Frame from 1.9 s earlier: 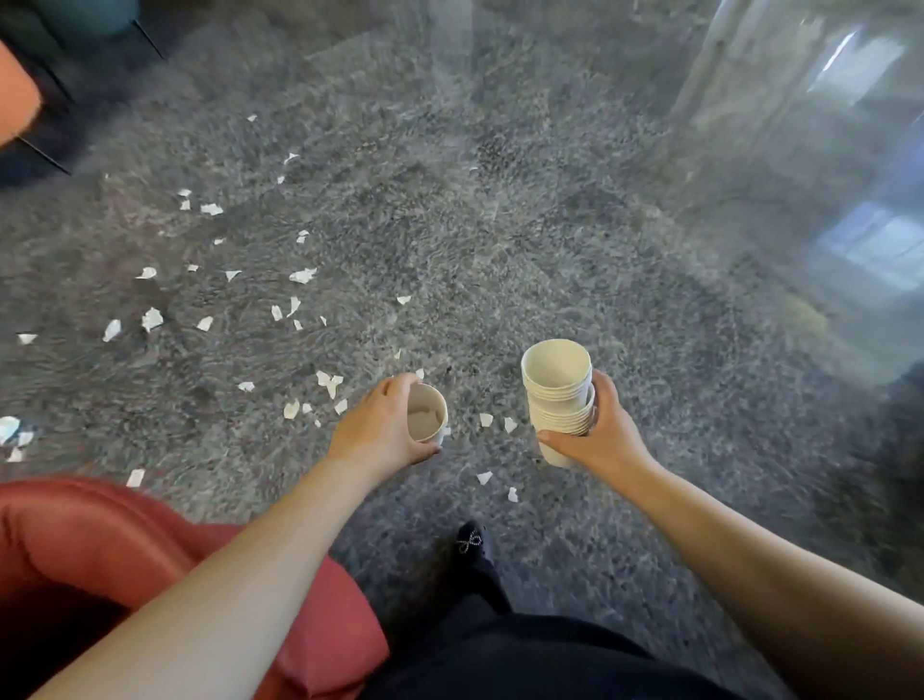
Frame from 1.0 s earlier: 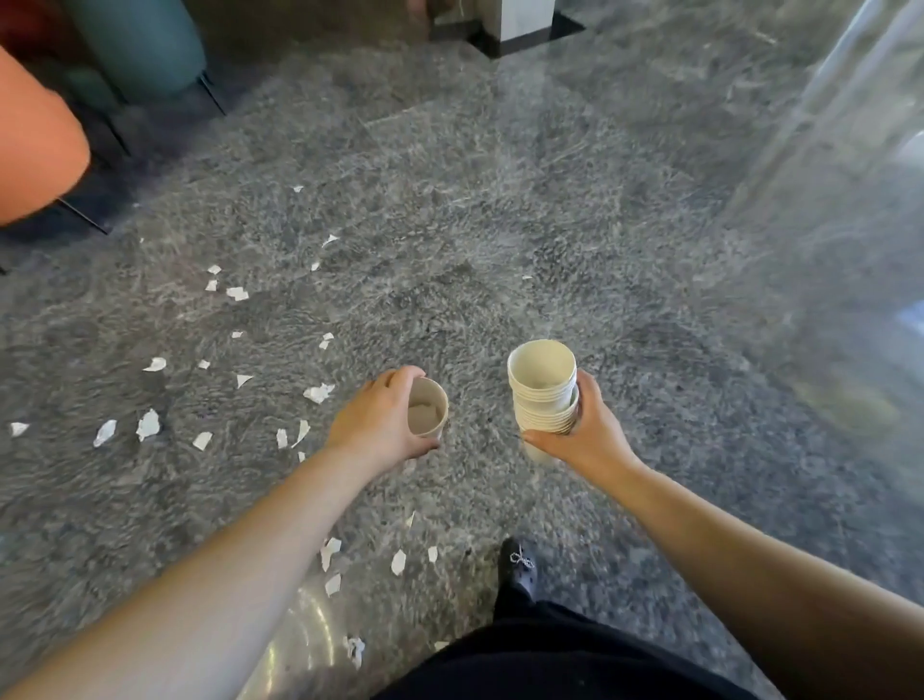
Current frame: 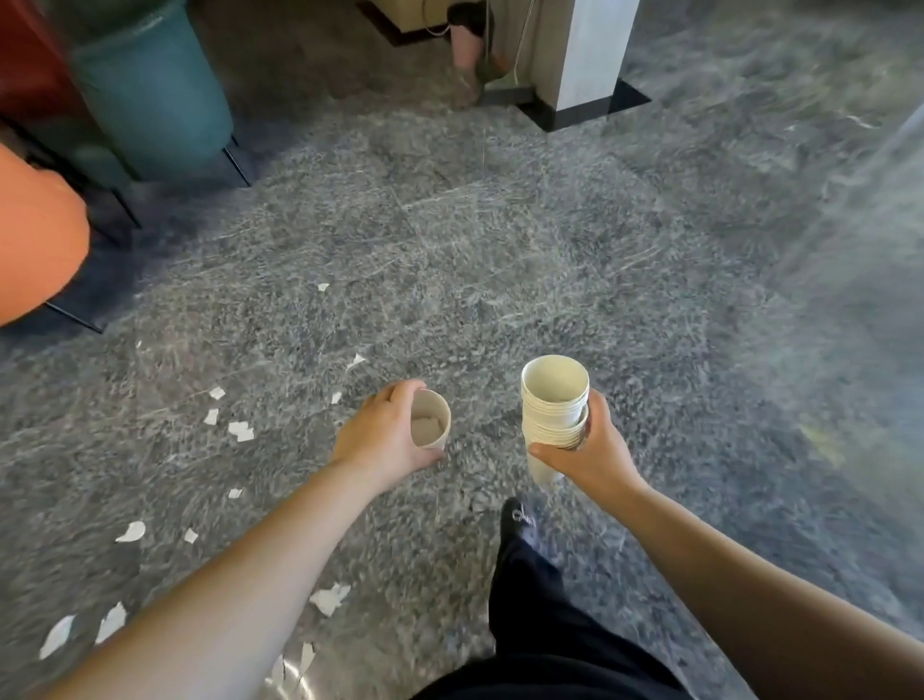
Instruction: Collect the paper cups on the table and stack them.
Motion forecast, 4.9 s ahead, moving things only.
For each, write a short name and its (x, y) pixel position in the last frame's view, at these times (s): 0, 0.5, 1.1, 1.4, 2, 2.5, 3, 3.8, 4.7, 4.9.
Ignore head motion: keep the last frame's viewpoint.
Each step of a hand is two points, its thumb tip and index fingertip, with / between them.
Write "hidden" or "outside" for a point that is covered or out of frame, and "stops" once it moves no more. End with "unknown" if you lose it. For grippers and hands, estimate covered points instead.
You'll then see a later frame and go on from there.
single white paper cup: (427, 420) (413, 222) (387, 101) (396, 67) (399, 4) outside outside outside outside outside
stack of white paper cups: (554, 414) (506, 202) (460, 86) (459, 56) outside outside outside outside outside outside
left hand: (449, 448)/(422, 379) (428, 239)/(405, 198) (396, 111)/(381, 85) (405, 76)/(392, 53) (406, 10)/outside outside outside outside outside outside
right hand: (531, 445)/(567, 386) (491, 223)/(515, 188) (446, 103)/(468, 78) (448, 70)/(467, 50) outside outside outside outside outside outside

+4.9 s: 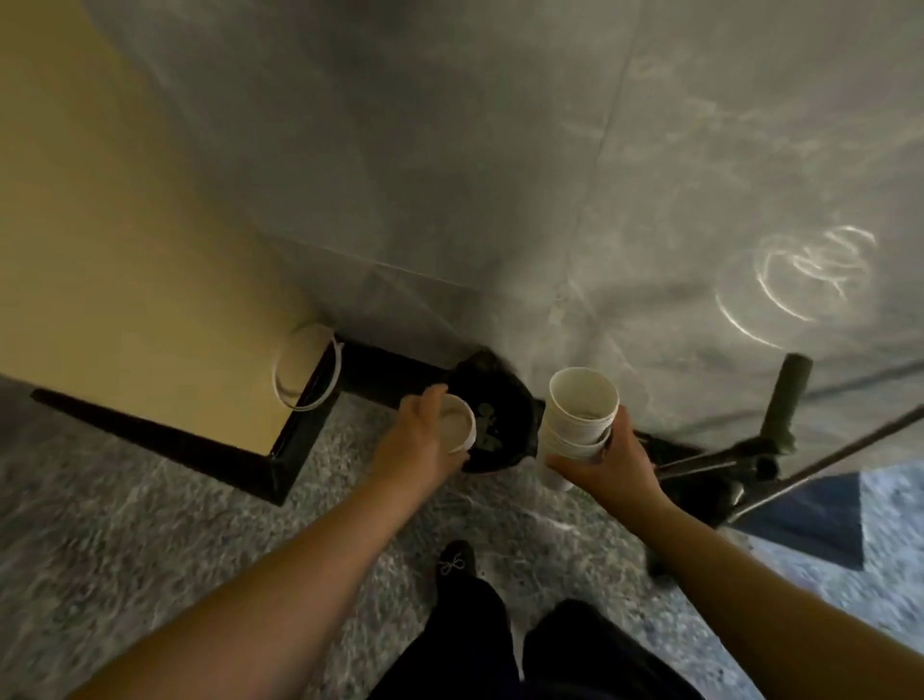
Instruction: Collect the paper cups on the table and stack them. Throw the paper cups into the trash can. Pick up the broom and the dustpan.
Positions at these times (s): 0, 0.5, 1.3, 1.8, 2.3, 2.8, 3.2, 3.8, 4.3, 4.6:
stack of white paper cups: (577, 424) (515, 388) (497, 402) hidden hidden hidden hidden hidden hidden hidden
broom with metal handle: (801, 475) (801, 475) (801, 475) (801, 475) (801, 475) (801, 475) (828, 448) (824, 487) (837, 525) (843, 553)
green dustpan with orange comb: (657, 469) (657, 469) (657, 469) (657, 469) (618, 468) (619, 464) (622, 466) (616, 464) (620, 469) (623, 472)
left hand: (473, 455)/(443, 384) (412, 422)/(399, 402) (474, 388)/(475, 385) (759, 401)/(746, 360) (815, 420)/(794, 345) (809, 403)/(813, 337) (813, 409)/(838, 346) (803, 410)/(841, 348) (806, 429)/(803, 367) (808, 455)/(804, 387)
right hand: (547, 457)/(588, 396) (490, 410)/(527, 366) (599, 471)/(604, 460) (860, 522)/(870, 511) outside outside outside outside outside outside

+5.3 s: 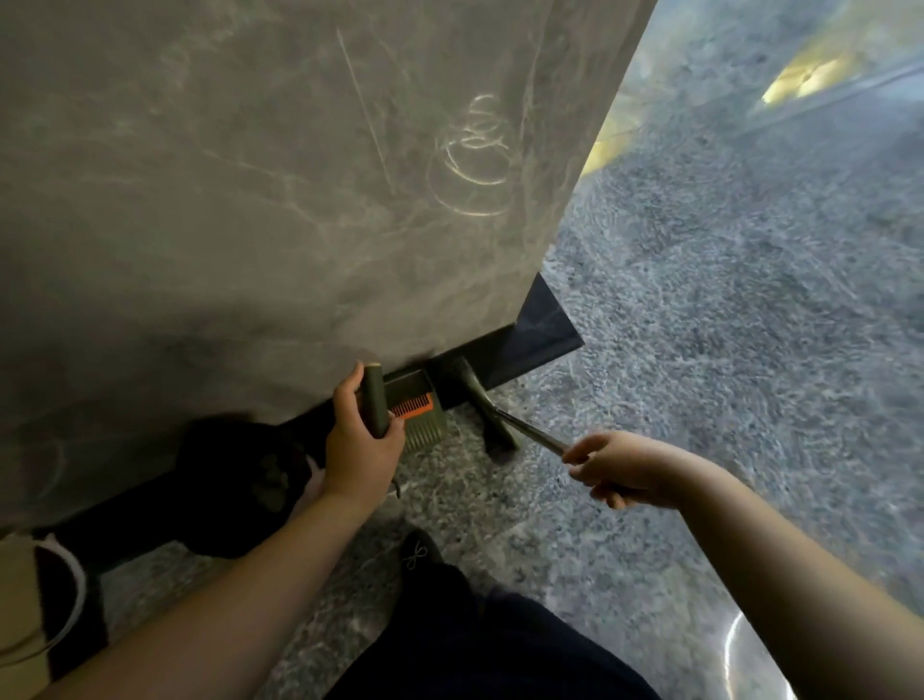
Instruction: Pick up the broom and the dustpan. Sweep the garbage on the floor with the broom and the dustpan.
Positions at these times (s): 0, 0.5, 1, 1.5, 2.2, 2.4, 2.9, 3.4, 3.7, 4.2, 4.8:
broom with metal handle: (525, 429) (539, 482) (564, 543) (590, 683) outside outside outside outside outside outside hidden
green dustpan with orange comb: (413, 413) (430, 439) (441, 473) (481, 533) outside outside outside outside outside outside outside
left hand: (399, 417)/(361, 364) (440, 494)/(418, 437) (444, 528)/(449, 465) (495, 639)/(540, 587) outside outside outside unknown
right hand: (573, 476)/(564, 465) (601, 573)/(594, 564) (652, 695)/(620, 668) outside outside outside outside outside outside unknown

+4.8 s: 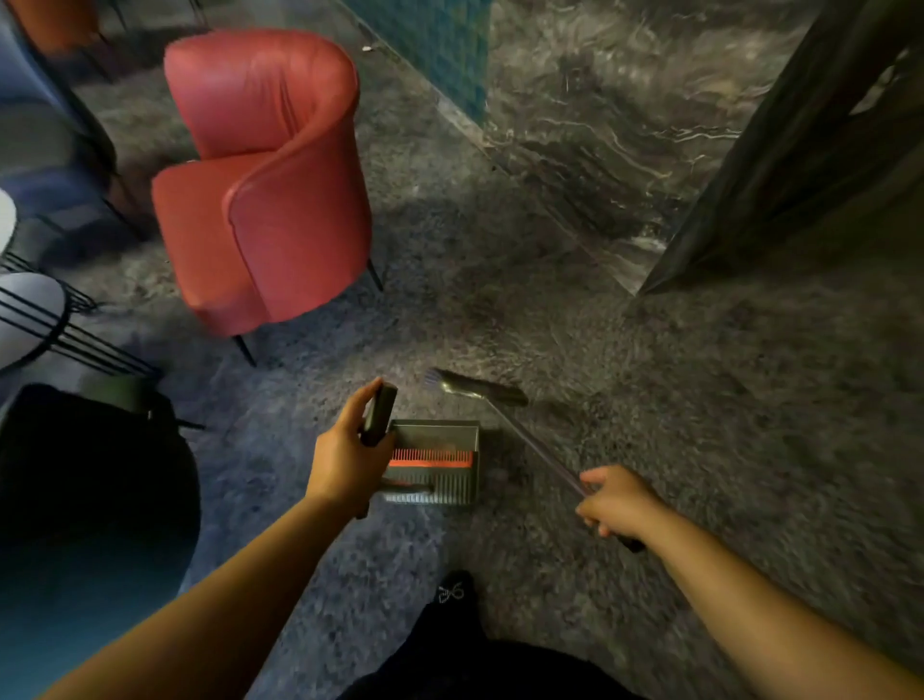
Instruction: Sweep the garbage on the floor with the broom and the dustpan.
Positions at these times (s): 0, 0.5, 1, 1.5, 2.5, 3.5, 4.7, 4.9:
broom with metal handle: (531, 440) (555, 294) (565, 222) (542, 173) (520, 96) outside outside outside
green dustpan with orange comb: (430, 462) (460, 304) (484, 201) (473, 141) (479, 75) outside outside outside
left hand: (391, 432)/(375, 378) (431, 280)/(417, 238) (453, 187)/(435, 155) (445, 133)/(435, 103) (451, 70)/(433, 48) outside outside outside
right hand: (580, 509)/(583, 477) (590, 340)/(588, 343) (605, 241)/(604, 246) (577, 183)/(577, 187) (547, 104)/(546, 113) (468, 6)/(461, 9) outside outside

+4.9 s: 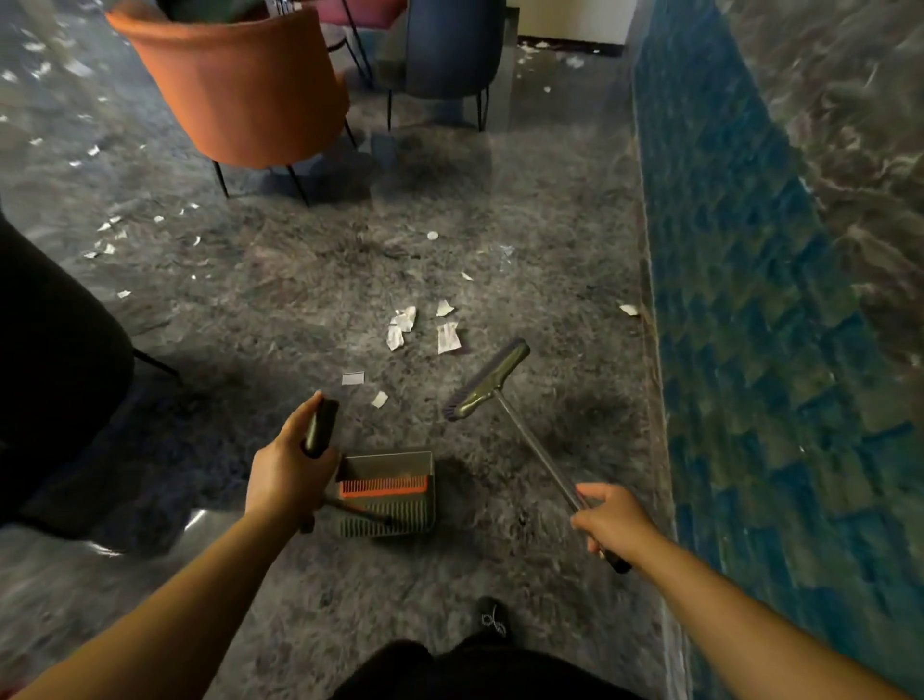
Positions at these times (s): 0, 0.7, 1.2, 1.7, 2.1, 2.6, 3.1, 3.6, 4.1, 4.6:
broom with metal handle: (533, 442) (479, 319) (435, 255) (412, 241) (407, 234) (404, 256) (381, 277) (382, 265) (386, 303) (393, 294)
green dustpan with orange comb: (385, 492) (368, 324) (333, 282) (326, 265) (322, 257) (317, 258) (316, 259) (312, 267) (321, 277) (320, 284)
crumpled white paper: (394, 338) (394, 338) (394, 338) (394, 338) (394, 338) (394, 338) (369, 324) (332, 243) (336, 257) hidden
crumpled white paper: (406, 319) (406, 319) (406, 319) (406, 319) (406, 319) (406, 319) (357, 321) (319, 233) (324, 253) (326, 257)
small rectangular card: (352, 378) (352, 378) (352, 378) (352, 378) (352, 378) (352, 378) (352, 378) (352, 378) (330, 364) (317, 327)
left hand: (334, 448)/(317, 391) (315, 314)/(300, 267) (295, 283)/(284, 241) (279, 281)/(258, 239) (271, 278)/(253, 232) (276, 270)/(265, 223) (286, 266)/(276, 230) (281, 284)/(265, 247) (283, 283)/(270, 250) (286, 289)/(272, 254)
right hand: (577, 524)/(579, 489) (525, 367)/(520, 349) (482, 271)/(475, 263) (451, 260)/(444, 260) (446, 249)/(439, 248) (436, 260)/(430, 258) (433, 279)/(421, 278) (427, 270)/(421, 269) (439, 300)/(428, 300) (452, 295)/(439, 292)

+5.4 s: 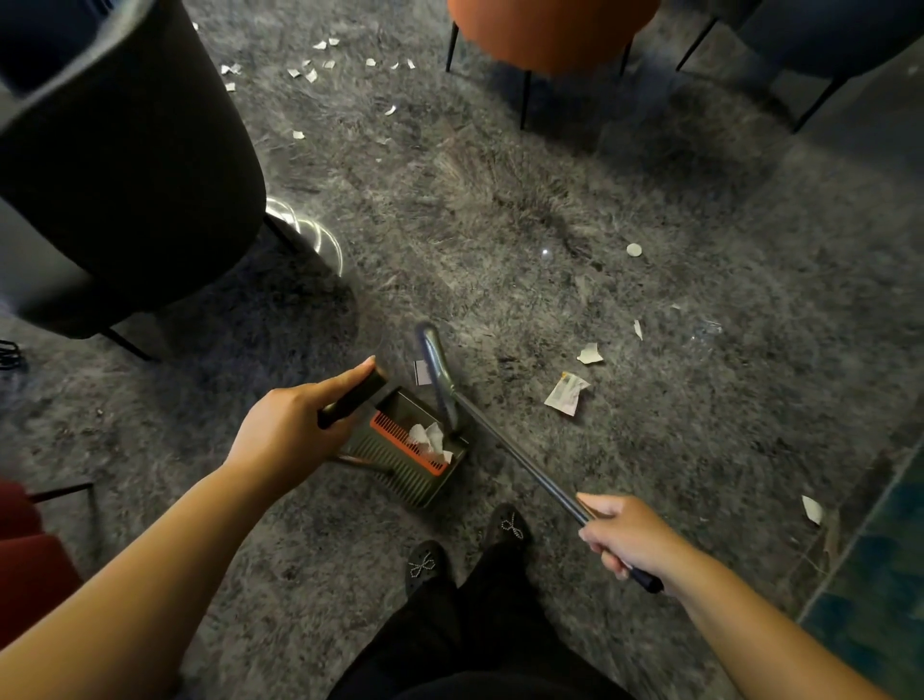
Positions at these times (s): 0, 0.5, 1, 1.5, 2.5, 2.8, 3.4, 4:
broom with metal handle: (513, 450) (525, 400) (488, 400) (503, 364) (512, 425) (517, 471) (542, 488) (689, 446)
green dustpan with orange comb: (409, 446) (370, 425) (369, 414) (361, 403) (359, 433) (365, 447) (401, 454) (552, 414)
crumpled white paper: (426, 439) (387, 417) (385, 404) (377, 394) (375, 422) (383, 435) (421, 455) (590, 421)
small rectangular card: (422, 372) (422, 372) (422, 372) (422, 372) (409, 400) hidden hidden hidden
left hand: (356, 413)/(366, 348) (312, 409)/(312, 345) (300, 404)/(304, 337) (305, 402)/(306, 339) (309, 414)/(306, 352) (329, 404)/(326, 346) (360, 413)/(357, 354) (515, 377)/(526, 315)
right hand: (589, 538)/(578, 497) (565, 454)/(567, 431) (530, 455)/(531, 435) (543, 425)/(542, 397) (576, 493)/(570, 458) (582, 538)/(574, 500) (624, 589)/(614, 543) (752, 546)/(746, 511)

